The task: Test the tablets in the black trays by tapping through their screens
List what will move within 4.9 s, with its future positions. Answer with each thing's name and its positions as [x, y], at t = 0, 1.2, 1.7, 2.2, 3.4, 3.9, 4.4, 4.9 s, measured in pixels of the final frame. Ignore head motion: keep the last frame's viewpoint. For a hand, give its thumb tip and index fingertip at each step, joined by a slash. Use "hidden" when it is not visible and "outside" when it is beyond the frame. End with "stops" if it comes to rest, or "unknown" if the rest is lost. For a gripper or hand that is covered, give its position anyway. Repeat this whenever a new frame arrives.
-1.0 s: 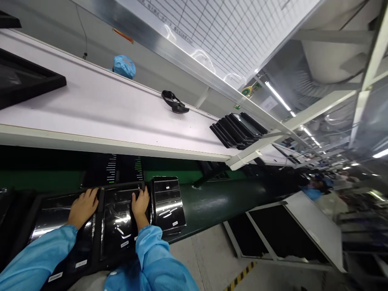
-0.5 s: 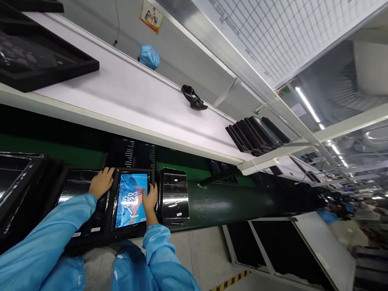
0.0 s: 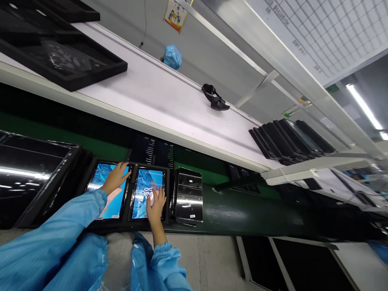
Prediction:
left hand: [126, 171]/[127, 164] [130, 171]/[134, 171] unknown
right hand: [149, 197]/[151, 189] [152, 226]/[153, 217] unknown

